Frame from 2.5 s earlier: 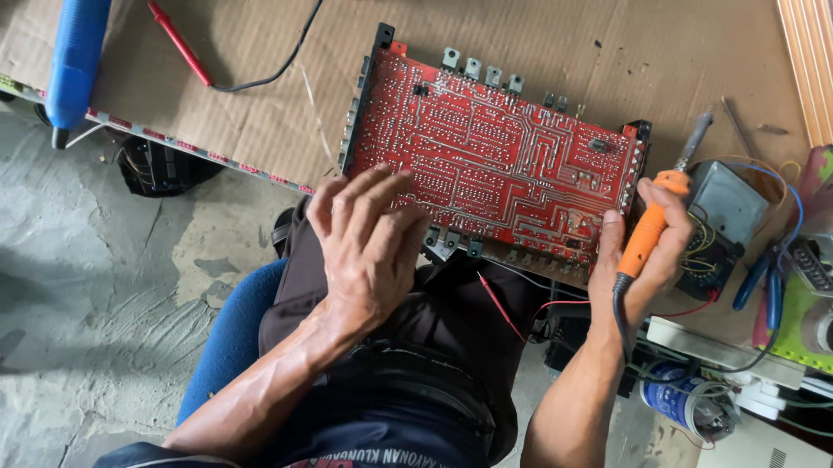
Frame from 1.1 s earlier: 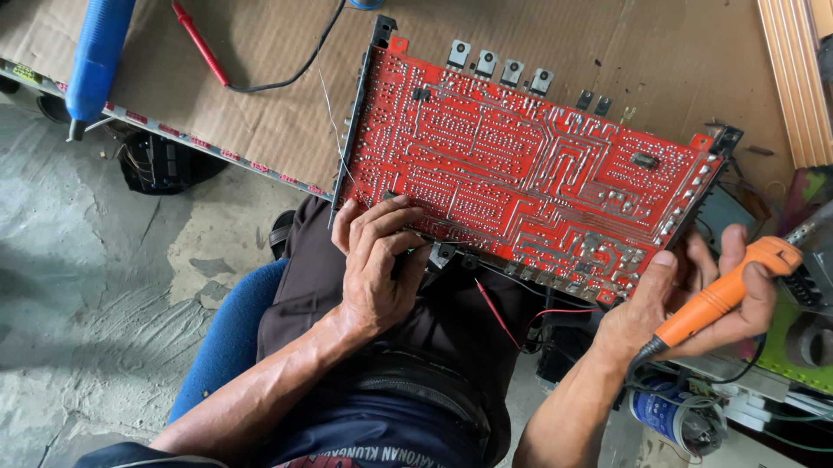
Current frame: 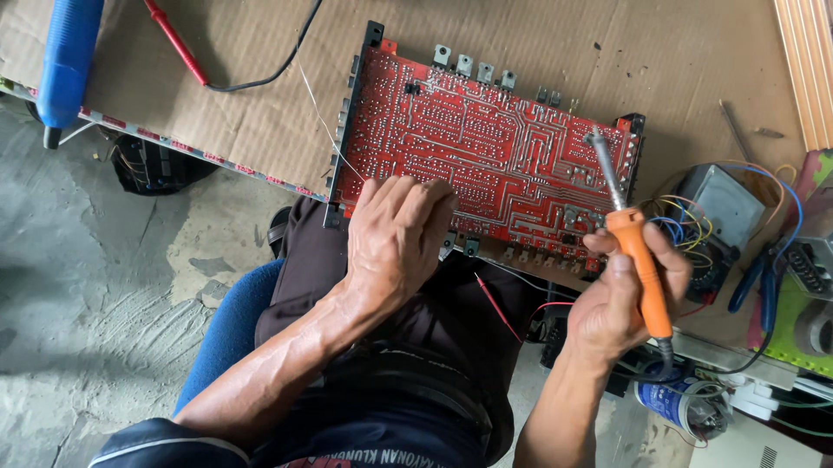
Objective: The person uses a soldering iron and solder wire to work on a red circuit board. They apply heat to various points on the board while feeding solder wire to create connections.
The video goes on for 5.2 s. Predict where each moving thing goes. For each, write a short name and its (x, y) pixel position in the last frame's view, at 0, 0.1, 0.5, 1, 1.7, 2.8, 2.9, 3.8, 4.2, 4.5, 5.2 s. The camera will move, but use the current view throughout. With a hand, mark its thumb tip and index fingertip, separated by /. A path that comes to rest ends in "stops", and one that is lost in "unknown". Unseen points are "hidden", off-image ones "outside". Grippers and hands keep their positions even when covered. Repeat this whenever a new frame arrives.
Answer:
red circuit board: (484, 159) (485, 160) (484, 161) (494, 162) (508, 180) (503, 171) stops
orange soldering iron: (631, 243) (626, 243) (635, 227) (620, 209) (644, 214) (548, 196) (548, 197) (558, 194) (557, 200) (545, 206) (545, 200)
strand of solder wire: (321, 120) (321, 116) (317, 112) (261, 98) (281, 96) stops
left hand: (454, 196)/(445, 196) (456, 190)/(448, 190) (447, 204)/(439, 201) (376, 127)/(363, 125) (423, 149)/(407, 143) (405, 148)/(397, 146) stops
right hand: (622, 259)/(652, 231) (614, 255)/(643, 234) (619, 251)/(652, 219) (600, 216)/(628, 200) (622, 221)/(662, 202) (540, 193)/(555, 178) (541, 192)/(555, 177) (553, 198)/(570, 180) (553, 210)/(566, 189) (547, 209)/(556, 194) (543, 200)/(552, 189)

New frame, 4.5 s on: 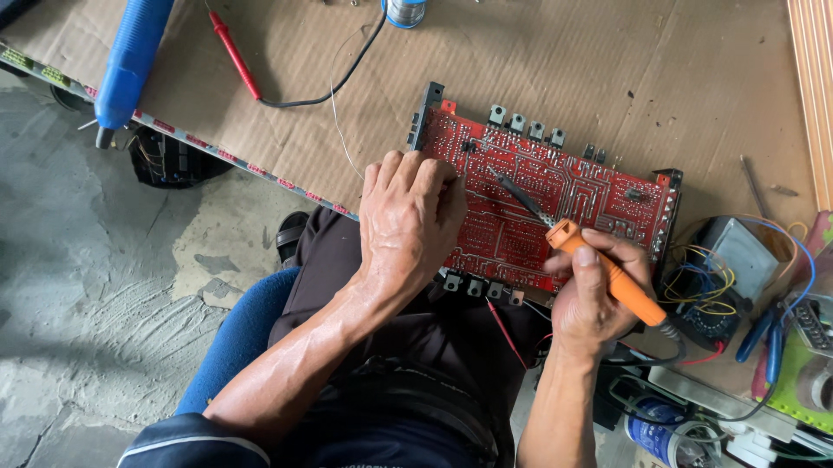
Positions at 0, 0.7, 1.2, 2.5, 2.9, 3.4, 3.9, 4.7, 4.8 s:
orange soldering iron: (582, 250) (583, 244) (583, 242) (589, 245) (588, 245) (600, 246) (598, 250) (593, 242) (592, 243)
strand of solder wire: (338, 130) (339, 129) (343, 125) (343, 123) (342, 123) (343, 120) (349, 109) (354, 103) (354, 102)
left hand: (453, 183)/(447, 182) (455, 183)/(448, 182) (459, 182)/(451, 183) (461, 179)/(455, 182) (462, 179)/(455, 182) (463, 179)/(456, 181) (469, 179)/(464, 180) (470, 177)/(467, 175) (470, 175)/(468, 174)
right hand: (585, 254)/(593, 239) (582, 244)/(590, 234) (579, 241)/(588, 232) (592, 243)/(595, 235) (591, 243)/(593, 235) (607, 244)/(606, 235) (589, 249)/(604, 237) (583, 239)/(597, 232) (586, 241)/(596, 231)

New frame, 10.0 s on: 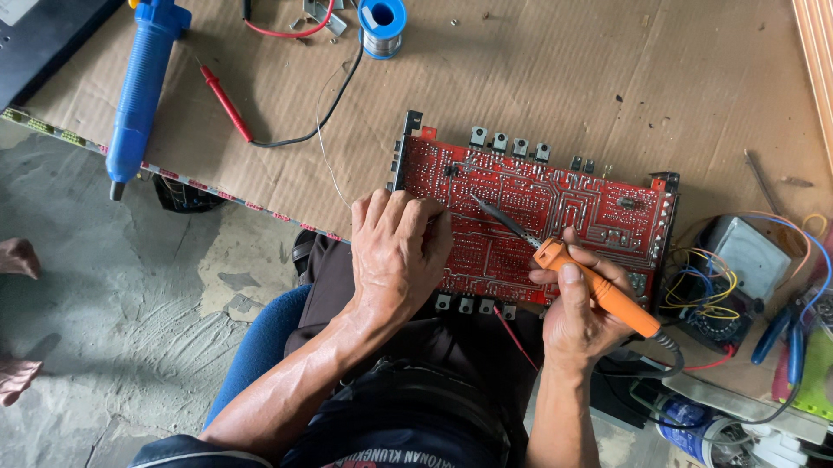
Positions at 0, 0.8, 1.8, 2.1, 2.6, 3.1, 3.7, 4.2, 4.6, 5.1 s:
orange soldering iron: (569, 266) (567, 270) (576, 269) (575, 269) (573, 268) (573, 267) (584, 273) (604, 271) (613, 238) (612, 236)
left hand: (442, 213)/(436, 214) (441, 213)/(438, 213) (451, 207)/(446, 207) (451, 206)/(444, 206) (449, 207)/(443, 209) (449, 208)/(444, 211) (447, 208)/(443, 208) (430, 211)/(423, 210) (398, 203)/(397, 204) (425, 204)/(420, 203)
right hand: (569, 266)/(576, 254) (563, 267)/(571, 259) (576, 270)/(583, 260) (573, 268)/(581, 259) (573, 268)/(579, 261) (571, 268)/(577, 259) (584, 273)/(590, 263) (607, 273)/(618, 265) (617, 229)/(622, 227) (617, 233)/(621, 222)

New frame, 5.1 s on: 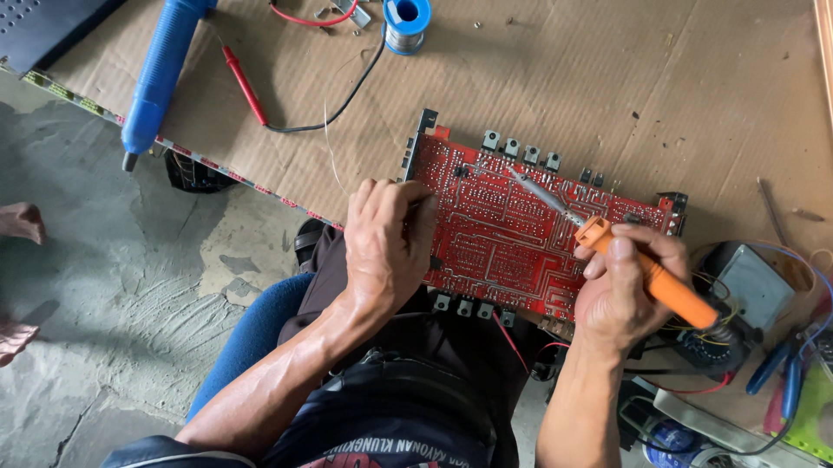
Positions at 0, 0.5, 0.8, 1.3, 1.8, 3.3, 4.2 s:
orange soldering iron: (616, 250) (600, 265) (606, 271) (606, 273) (608, 280) (622, 289) (603, 264)
left hand: (432, 201)/(427, 199) (442, 219)/(438, 217) (434, 227)/(433, 223) (430, 239)/(427, 233) (431, 246)/(427, 242) (431, 246)/(427, 242) (457, 223)/(449, 223)
right hand: (621, 247)/(626, 237) (600, 262)/(609, 249) (609, 269)/(618, 257) (611, 276)/(618, 269) (612, 282)/(619, 275) (629, 292)/(636, 283) (606, 260)/(611, 251)

